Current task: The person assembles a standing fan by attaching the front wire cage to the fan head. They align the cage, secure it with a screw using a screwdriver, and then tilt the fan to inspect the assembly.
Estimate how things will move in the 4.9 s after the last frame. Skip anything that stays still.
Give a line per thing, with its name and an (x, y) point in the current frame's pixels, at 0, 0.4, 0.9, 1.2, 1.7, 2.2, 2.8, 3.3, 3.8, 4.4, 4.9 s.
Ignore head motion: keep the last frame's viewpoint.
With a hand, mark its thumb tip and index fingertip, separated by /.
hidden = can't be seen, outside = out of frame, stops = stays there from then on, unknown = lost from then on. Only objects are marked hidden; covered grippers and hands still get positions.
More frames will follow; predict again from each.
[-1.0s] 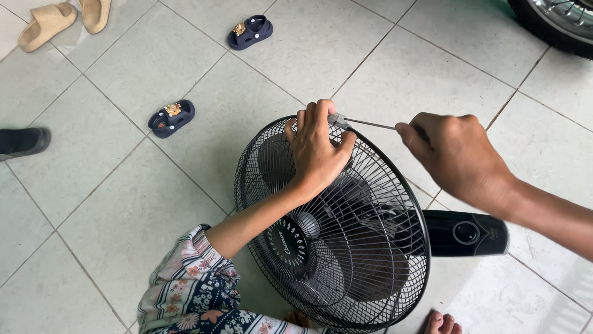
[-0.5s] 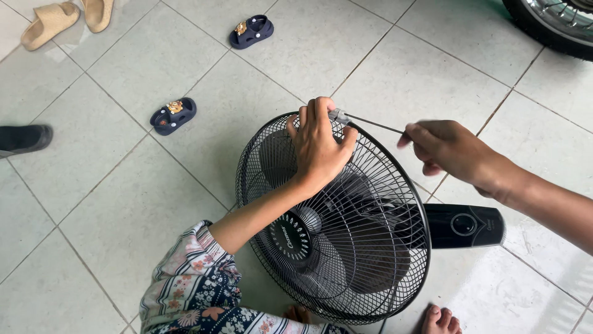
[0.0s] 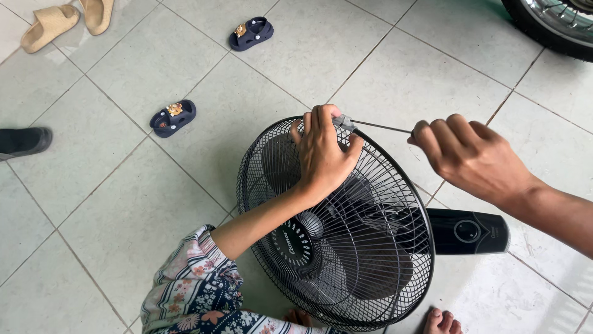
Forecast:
black electric fan with wire cage: (341, 225) (341, 223) (342, 222) (338, 221) (337, 219) (331, 219) (338, 210) (345, 179) (345, 180) (362, 156) (344, 84)
screwdriver with dark handle: (402, 131) (393, 144) (394, 144) (398, 148) (409, 146) (413, 164) (427, 162) (444, 144) (452, 110) (488, 100) (490, 67)
left hand: (352, 137)/(340, 117) (351, 135)/(338, 117) (351, 133)/(337, 115) (354, 133)/(341, 112) (339, 121)/(334, 98) (242, 189)/(232, 195) (253, 177)/(248, 180) (254, 149)/(259, 158) (252, 170)/(279, 192) (261, 122)/(282, 138) outside/(204, 46)
right hand: (422, 142)/(435, 130) (405, 159)/(420, 156) (399, 144)/(414, 180) (404, 140)/(426, 167) (395, 197)/(419, 177) (387, 222)/(404, 184) (398, 214)/(412, 184) (405, 172)/(430, 158) (420, 149)/(424, 130) (455, 116)/(453, 119) (450, 120)/(455, 99)

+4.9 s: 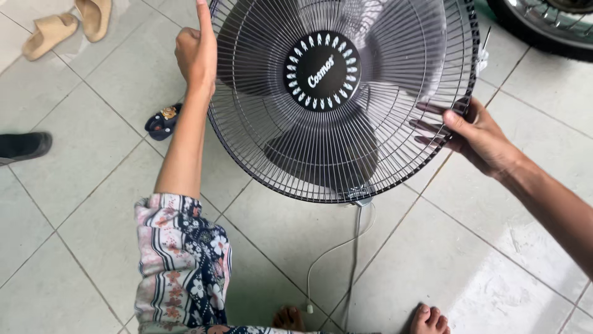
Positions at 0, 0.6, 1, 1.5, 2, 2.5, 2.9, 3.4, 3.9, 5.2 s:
black electric fan with wire cage: (341, 83) (347, 74) (337, 69) (339, 82) (337, 73) (342, 69) (361, 60) (379, 61) (382, 68) (382, 68)
screwdriver with dark handle: (480, 65) (466, 52) (448, 35) (438, 44) (441, 45) (444, 48) (458, 118) (470, 135) (462, 127) (463, 131)
left hand: (203, 5)/(207, 50) (231, 8)/(239, 48) (236, 21)/(235, 50) (256, 35)/(243, 55) (341, 45)/(321, 28) (346, 36)/(329, 22) (381, 41)/(371, 21) (406, 56)/(410, 17) (410, 64)/(400, 20) (357, 63)/(330, 19)
right hand: (444, 116)/(449, 97) (447, 72)/(440, 72) (429, 47)/(424, 56) (425, 47)/(411, 64) (426, 39)/(409, 65) (436, 39)/(409, 67) (453, 119)/(460, 131) (464, 153)/(489, 139) (437, 151)/(463, 112) (467, 211)/(474, 190)

